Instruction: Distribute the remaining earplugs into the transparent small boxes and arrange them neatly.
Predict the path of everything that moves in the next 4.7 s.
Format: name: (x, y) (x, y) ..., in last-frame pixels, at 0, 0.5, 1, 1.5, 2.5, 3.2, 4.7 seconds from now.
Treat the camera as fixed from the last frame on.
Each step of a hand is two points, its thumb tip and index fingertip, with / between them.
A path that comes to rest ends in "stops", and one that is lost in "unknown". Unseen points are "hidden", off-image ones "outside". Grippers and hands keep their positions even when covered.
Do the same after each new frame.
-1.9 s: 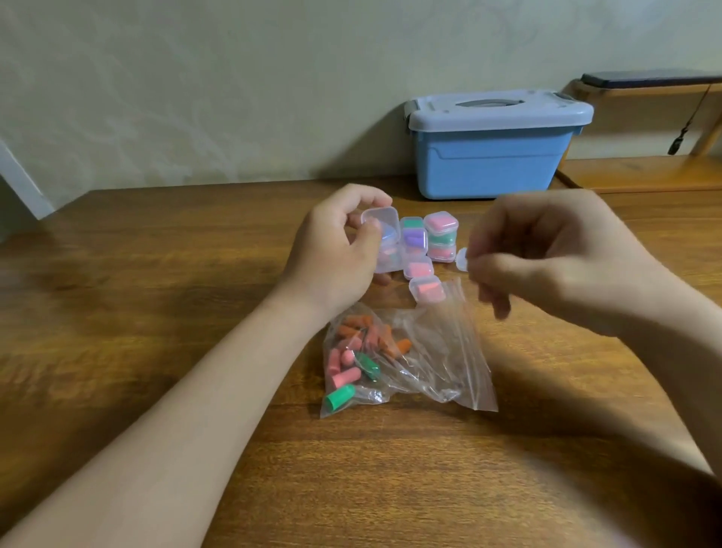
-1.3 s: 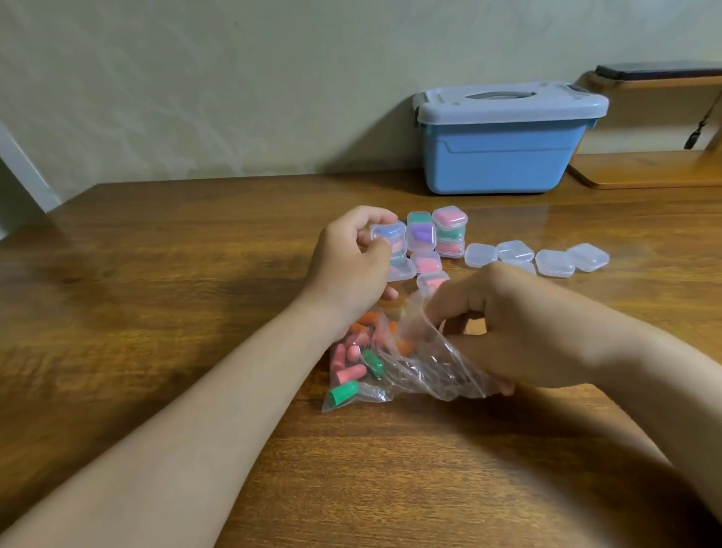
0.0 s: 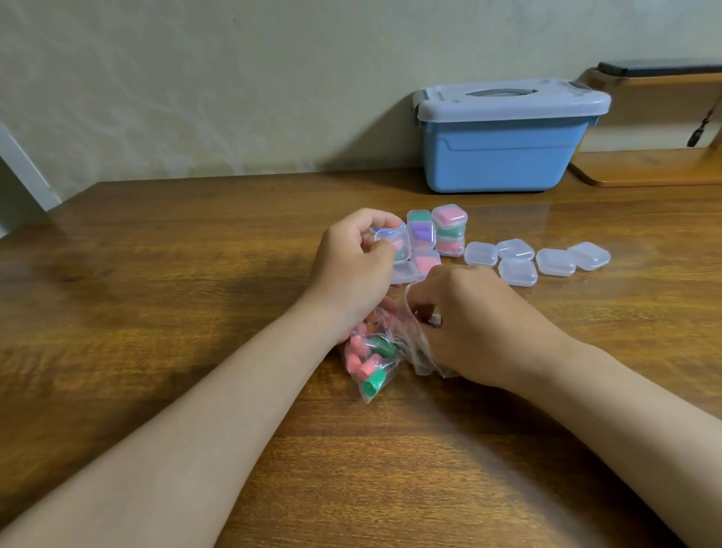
clear zip bag of earplugs: (391, 345) (417, 326) (430, 340) stops
small transparent box: (396, 255) (392, 254) (434, 239) (438, 231) (440, 240) (421, 234) (427, 246)
orange foam earplug: hidden (443, 287) (457, 233) (454, 242) (450, 256) (433, 247) (432, 257)
orange foam earplug: hidden hidden (470, 261) hidden hidden (477, 231) (435, 268)
left hand: (383, 242)/(405, 221) (380, 237)/(400, 217) (405, 232)/(429, 182) (431, 248)/(444, 185) (437, 257)/(451, 197) (435, 245)/(427, 186) (429, 248)/(439, 209)
right hand: (399, 317)/(400, 324) (464, 286)/(456, 296) (462, 234)/(443, 216) (468, 240)/(446, 222) (441, 263)/(445, 238) (458, 242)/(462, 216) (453, 271)/(439, 263)

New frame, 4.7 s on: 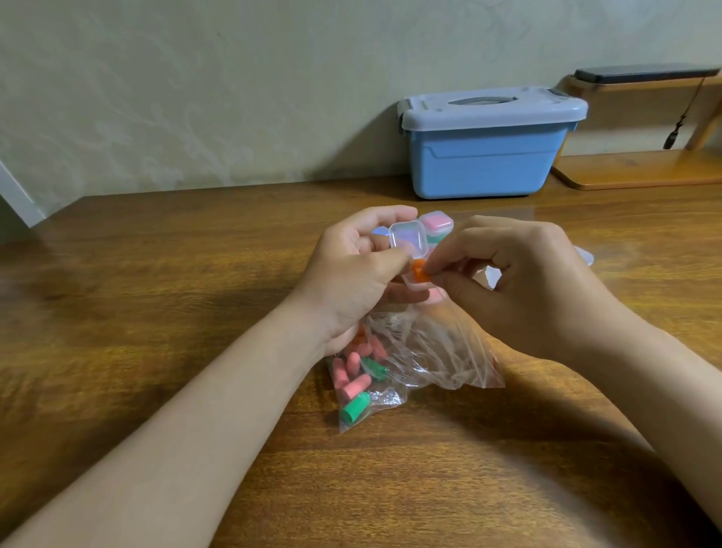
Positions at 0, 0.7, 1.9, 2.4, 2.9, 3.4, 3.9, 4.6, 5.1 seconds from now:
small transparent box: (413, 254) (417, 251) (433, 248) (460, 223) (429, 266) (422, 266) stops
small transparent box: hidden hidden hidden (497, 278) (497, 278) (497, 278) (503, 276) (478, 246) (455, 246)
left hand: (415, 255)/(423, 217) (408, 256)/(425, 206) (432, 265)/(435, 235) (383, 257)/(411, 235) (384, 279)/(419, 288) (383, 276)/(417, 284) (440, 265)/(447, 244) (427, 247)/(436, 238) (440, 258)/(444, 243)
right hand: (440, 278)/(425, 271) (443, 268)/(438, 250) (431, 248)/(435, 245) (461, 229)/(473, 217) (442, 270)/(435, 252) (494, 235)/(471, 222) (501, 265)/(490, 251) (487, 233)/(471, 229) (455, 250)/(447, 226)

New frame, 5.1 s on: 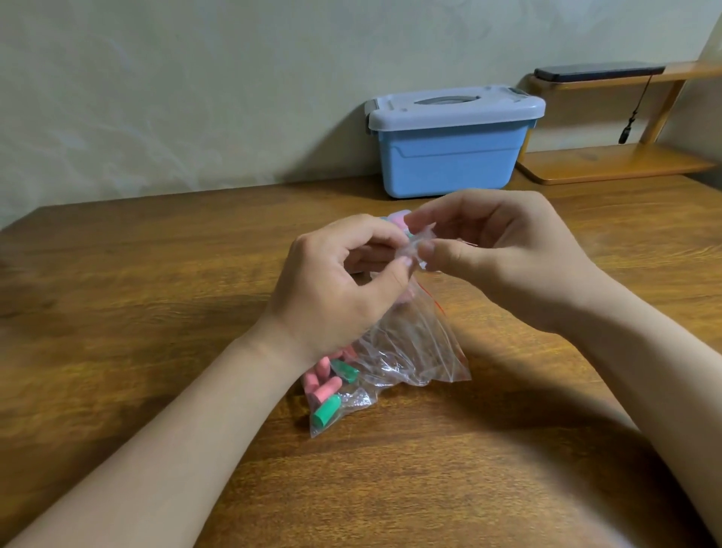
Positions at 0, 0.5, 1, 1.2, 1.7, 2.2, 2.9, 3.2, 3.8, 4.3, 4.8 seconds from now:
clear zip bag of earplugs: (389, 350) (389, 350) (389, 350) (377, 360) (365, 378) (356, 366) (349, 365) (360, 354) (379, 361) stops
small transparent box: (415, 245) (397, 243) (354, 264) (358, 270) (359, 269) (355, 265) (359, 265) (357, 265) (375, 250) (400, 243) (397, 248)
pink foam earplug: hidden hidden hidden hidden hidden hidden hidden (363, 337) (423, 236) (402, 249) (403, 258)
pink foam earplug: hidden hidden hidden hidden hidden hidden hidden hidden (432, 252) (423, 273) (423, 275)
left hand: (404, 258)/(408, 242) (368, 217)/(380, 213) (349, 238)/(365, 236) (351, 243)/(363, 247) (347, 248)/(360, 250) (341, 245)/(355, 242) (344, 240)/(359, 241) (346, 244)/(360, 241) (358, 228)/(376, 206) (379, 246)/(398, 207) (392, 253)/(395, 218)
right hand: (418, 249)/(410, 225) (415, 279)/(387, 206) (427, 288)/(431, 283) (416, 303)/(419, 309) (393, 359)/(369, 370) (365, 350)/(339, 347) (350, 350)/(348, 359) (389, 327)/(364, 332) (439, 232)/(430, 236) (425, 246)/(410, 243) (424, 260)/(392, 240)

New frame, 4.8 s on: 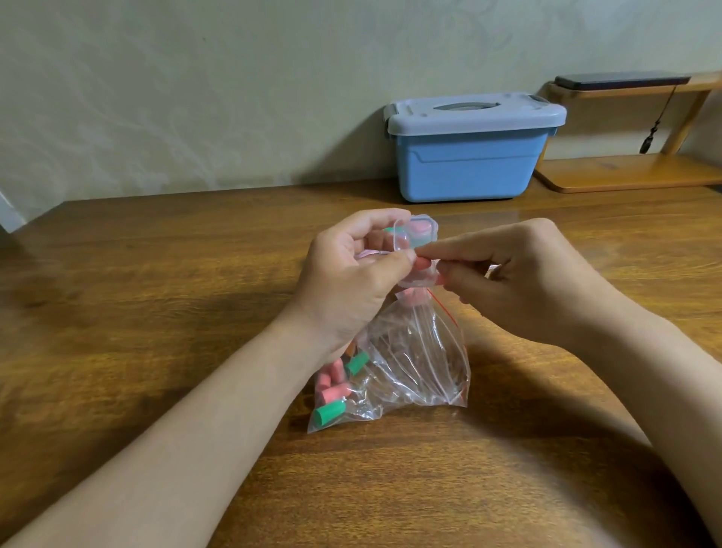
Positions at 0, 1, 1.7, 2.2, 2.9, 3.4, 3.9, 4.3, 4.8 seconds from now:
small transparent box: (417, 252) (407, 258) (411, 252) (418, 257) (422, 252) (419, 247) (398, 250) (407, 252) (406, 255)
pink foam earplug: (422, 262) (408, 267) (409, 257) (419, 259) hidden hidden hidden hidden hidden
left hand: (411, 256)/(415, 222) (398, 240)/(421, 248) (394, 238)/(424, 246) (404, 254)/(416, 244) (408, 262)/(429, 241) (406, 246)/(406, 234) (395, 256)/(391, 238) (412, 259)/(405, 237) (396, 249)/(392, 222)
right hand: (443, 264)/(412, 243) (423, 271)/(417, 258) (441, 268)/(431, 259) (425, 274)/(428, 230) (434, 260)/(422, 238) (437, 253)/(427, 232) (458, 241)/(442, 224) (463, 238)/(445, 223) (533, 215)/(515, 209)

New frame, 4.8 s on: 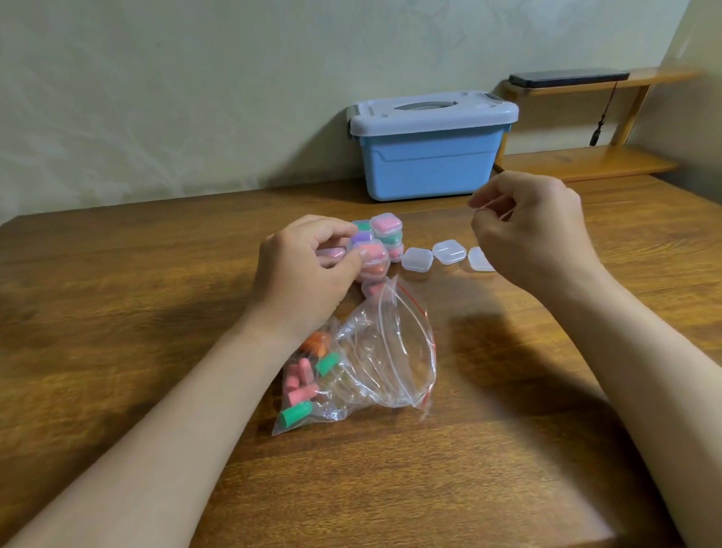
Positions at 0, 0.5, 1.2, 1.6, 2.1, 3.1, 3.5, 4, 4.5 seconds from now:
clear zip bag of earplugs: (363, 359) (363, 359) (363, 359) (363, 359) (363, 359) (363, 359) (363, 359) (363, 359) (347, 372)
small transparent box: (481, 259) (481, 259) hidden hidden (409, 239) (366, 248) (303, 261) (327, 286) (330, 284)
left hand: (360, 248)/(354, 222) (439, 251)/(439, 213) (494, 263)/(505, 243) (504, 247)/(505, 233) (400, 249)/(408, 220) (322, 219)/(345, 210) (294, 251)/(310, 219) (314, 278)/(333, 248) (316, 277)/(332, 243)
right hand: (488, 209)/(472, 204) (527, 205)/(503, 197) (528, 229)/(516, 214) (524, 213)/(510, 205) (429, 241)/(410, 222) (371, 277)/(359, 213) (403, 271)/(417, 260) (386, 344)/(406, 334) (356, 363)/(375, 375)

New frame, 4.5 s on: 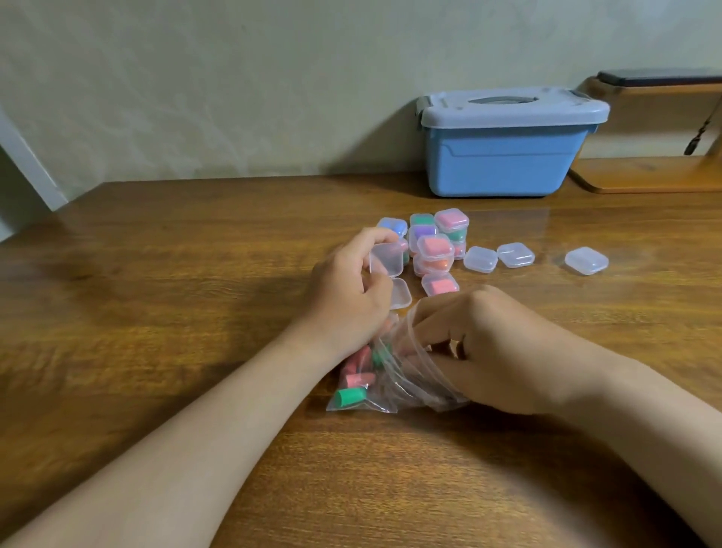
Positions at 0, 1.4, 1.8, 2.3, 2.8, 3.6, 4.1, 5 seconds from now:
clear zip bag of earplugs: (397, 364) (431, 321) (457, 270) (451, 289) (444, 308) (453, 304) stops
small transparent box: (390, 275) (343, 262) (336, 309) (348, 275) (350, 279) (367, 270) (379, 280) (381, 292)
green foam earplug: (381, 355) (451, 307) (490, 245) (483, 288) (458, 298) hidden hidden hidden
green foam earplug: (351, 397) (373, 351) (396, 296) (406, 282) (411, 282) (421, 287) (430, 292) (434, 295)
left hand: (379, 266)/(398, 233) (343, 269)/(352, 234) (393, 274)/(378, 294) (408, 275)/(390, 274) (403, 262)/(403, 275) (408, 265)/(408, 278) (421, 283)/(423, 286) (404, 308)/(402, 322)
right hand: (417, 356)/(435, 370) (460, 303)/(434, 314) (506, 255)/(477, 253) (486, 323)/(474, 300) (453, 316)/(434, 305) (445, 298)/(444, 313) (436, 310)/(434, 316) (461, 312)/(449, 315)

